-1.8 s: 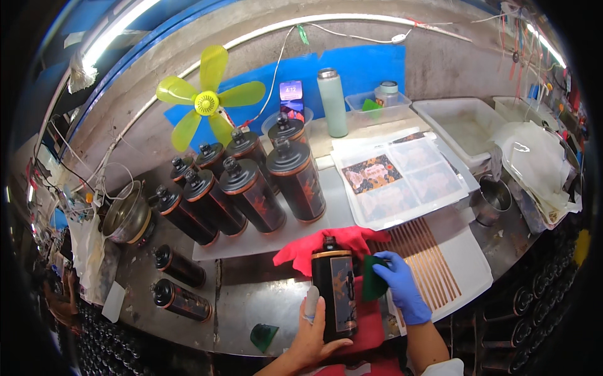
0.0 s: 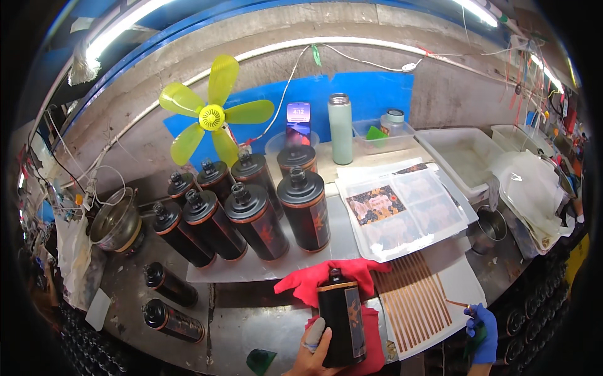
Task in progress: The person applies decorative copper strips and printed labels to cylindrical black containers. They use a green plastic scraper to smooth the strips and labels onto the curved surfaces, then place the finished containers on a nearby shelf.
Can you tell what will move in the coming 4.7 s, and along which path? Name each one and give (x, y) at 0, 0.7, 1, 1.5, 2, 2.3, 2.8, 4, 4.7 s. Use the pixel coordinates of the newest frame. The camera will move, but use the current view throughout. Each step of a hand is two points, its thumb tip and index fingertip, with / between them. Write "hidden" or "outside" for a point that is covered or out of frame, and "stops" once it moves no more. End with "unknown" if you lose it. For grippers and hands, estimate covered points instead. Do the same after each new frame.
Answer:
green plastic scraper: (474, 340) (477, 318) (476, 333) hidden hidden hidden (456, 346) (454, 342) (448, 343)
copper strip: (457, 304) (433, 306) (435, 317) (406, 353) outside (380, 366) (385, 353) stops
left hand: (354, 359)/(330, 329) (348, 363)/(328, 332) (353, 356)/(326, 329) (350, 357)/(330, 327) outside outside (337, 368)/(332, 369) (335, 363)/(329, 365) (340, 361)/(324, 354)
right hand: (481, 305)/(473, 310) (476, 277)/(462, 295) (455, 308)/(452, 308) (423, 349)/(422, 344) (417, 373)/(416, 366) (436, 343)/(438, 341) (436, 327)/(437, 330) (437, 324)/(438, 325) (428, 327)/(430, 329)

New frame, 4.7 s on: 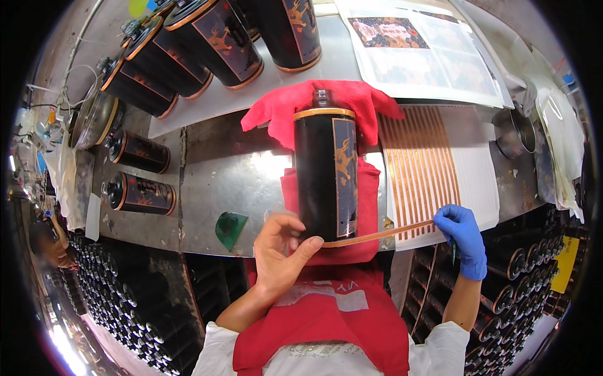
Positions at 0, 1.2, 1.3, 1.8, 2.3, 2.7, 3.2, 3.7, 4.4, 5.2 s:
green plastic scraper: (453, 252) hidden hidden (392, 277) (374, 283) (374, 280) (382, 277) (379, 274) (391, 256) (375, 253)
copper strip: (377, 236) (356, 242) (359, 242) (330, 246) (319, 246) (326, 245) (333, 243) (339, 242) (332, 242) (346, 241)
left hand: (320, 241)/(300, 227) (328, 244)/(283, 179) (336, 248)/(321, 187) (322, 248)/(278, 184) (329, 255)/(291, 186) (334, 241)/(321, 180) (319, 236)/(291, 171) (330, 237)/(292, 174) (335, 237)/(296, 168) (336, 244)/(340, 182)
right hand: (437, 219)/(437, 222) (403, 230)/(405, 231) (405, 231)/(407, 233) (361, 242)/(364, 243) (342, 244)/(347, 243) (344, 243)/(350, 242) (351, 235)/(356, 236) (348, 233)/(354, 235) (385, 200)/(376, 210) (376, 251)/(389, 232)

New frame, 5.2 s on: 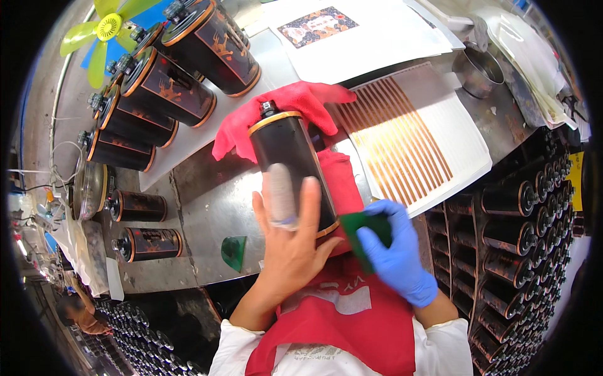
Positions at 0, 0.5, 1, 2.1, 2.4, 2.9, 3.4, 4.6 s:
black bottle with printed label: (293, 164) (288, 178) (288, 179) (290, 179) (292, 182) (297, 174) (313, 182) (159, 207)
green plastic scraper: (364, 235) (362, 231) (356, 235) (359, 231) (353, 238) (358, 126) (312, 94) (166, 213)
copper strip: (327, 230) (308, 240) (309, 241) (310, 239) (312, 243) (311, 238) (316, 247) (176, 224)
left hand: (327, 237)/(301, 179) (302, 233)/(259, 190) (307, 233)/(257, 192) (308, 235)/(253, 193) (315, 239)/(273, 196) (298, 241)/(257, 202) (232, 238)/(236, 215) (211, 254)/(209, 247)
right hand: (365, 233)/(371, 211) (361, 225)/(368, 207) (356, 227)/(364, 207) (356, 229)/(363, 209) (350, 234)/(358, 215) (337, 99)/(333, 105) (274, 103)/(285, 106) (142, 212)/(136, 200)

